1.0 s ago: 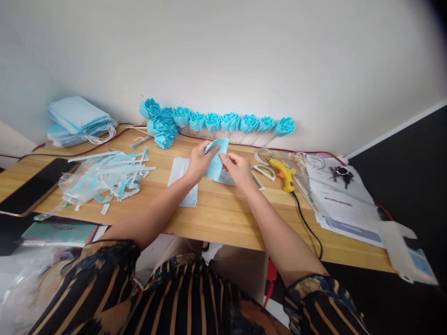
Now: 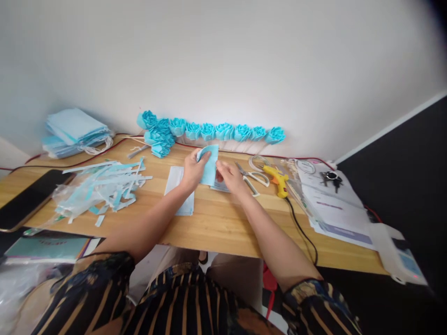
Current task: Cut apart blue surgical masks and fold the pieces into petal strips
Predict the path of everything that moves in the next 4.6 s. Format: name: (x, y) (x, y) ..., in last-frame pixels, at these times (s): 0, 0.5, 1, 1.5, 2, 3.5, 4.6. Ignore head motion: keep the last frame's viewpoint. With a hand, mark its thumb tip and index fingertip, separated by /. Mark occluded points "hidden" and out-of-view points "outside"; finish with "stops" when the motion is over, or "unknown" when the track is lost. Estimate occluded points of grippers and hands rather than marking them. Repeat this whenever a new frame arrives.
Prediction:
folded blue mask piece: (210, 165) (219, 177) (218, 180) (221, 184) (237, 165) (224, 179) (212, 156)
left hand: (215, 152)/(212, 156) (230, 165)/(225, 168) (231, 169)/(225, 171) (234, 174)/(227, 175) (231, 166)/(224, 171) (232, 173)/(232, 168) (213, 147)/(212, 150)
right hand: (222, 162)/(218, 173) (228, 160)/(226, 162) (225, 162)/(224, 159) (225, 164)/(222, 162) (251, 149)/(247, 155) (227, 160)/(226, 165) (215, 172)/(220, 176)

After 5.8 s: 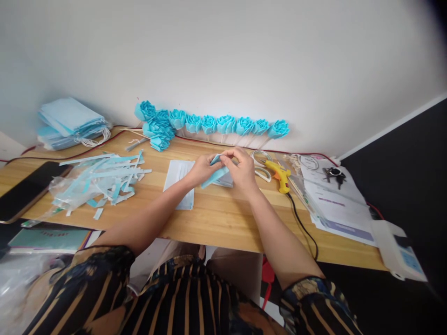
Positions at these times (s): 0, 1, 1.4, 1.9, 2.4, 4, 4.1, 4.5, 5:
folded blue mask piece: (214, 173) (213, 159) (215, 161) (208, 153) (194, 149) hidden (180, 141) (182, 141) (188, 144)
white-handled scissors: (261, 171) (261, 171) (261, 171) (261, 171) (261, 171) (202, 182) stops
left hand: (228, 162)/(224, 167) (219, 150)/(216, 153) (219, 151)/(217, 155) (210, 143)/(207, 148) (196, 135)/(194, 139) unknown
right hand: (223, 155)/(221, 159) (223, 153)/(222, 164) (232, 148)/(227, 159) (203, 174)/(210, 184) (229, 155)/(228, 163) (210, 178)/(195, 184) (210, 179)/(194, 184) (209, 179)/(195, 183) (209, 176)/(195, 180)

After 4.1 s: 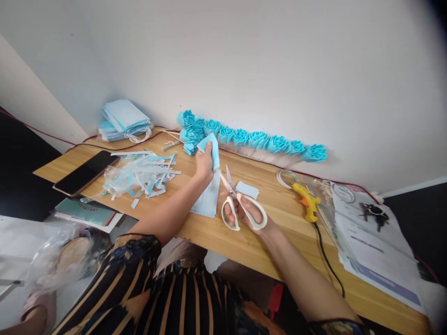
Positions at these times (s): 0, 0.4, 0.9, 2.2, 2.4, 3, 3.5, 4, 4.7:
folded blue mask piece: (212, 150) (214, 151) (218, 154) (223, 158) stops
white-handled scissors: (237, 200) (236, 199) (236, 197) (243, 195) stops
left hand: (210, 140)/(212, 141) (212, 140)/(212, 141) (214, 145)/(215, 144) (221, 149)/(222, 149) (221, 148)/(221, 150) (221, 147)/(222, 151) (222, 147)/(222, 150) (220, 148)/(221, 150) (219, 144)/(219, 147)
right hand: (240, 195)/(222, 195) (240, 195)/(223, 194) (239, 192)/(223, 191) (247, 189)/(231, 188) stops

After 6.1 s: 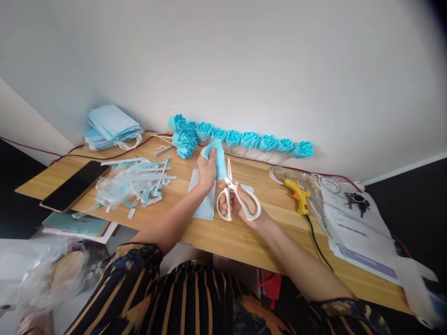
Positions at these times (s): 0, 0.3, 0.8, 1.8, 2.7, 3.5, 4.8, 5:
folded blue mask piece: (218, 158) (218, 160) (221, 160) (218, 160) (219, 158) (218, 158) (225, 164) (226, 163)
white-handled scissors: (233, 192) (234, 189) (237, 192) (236, 191) (237, 191) (238, 192) (241, 189) (243, 189)
left hand: (215, 146)/(215, 148) (215, 148)/(215, 150) (215, 151)/(218, 151) (215, 147)/(216, 150) (222, 148)/(217, 149) (219, 147)/(217, 148) (226, 153)/(224, 155) (225, 152)/(223, 156)
right hand: (238, 184)/(222, 188) (237, 182)/(223, 184) (242, 184)/(228, 187) (238, 186)/(224, 188) (242, 186)/(226, 187) (244, 183)/(230, 184) (245, 182)/(230, 182) (245, 182)/(234, 187)

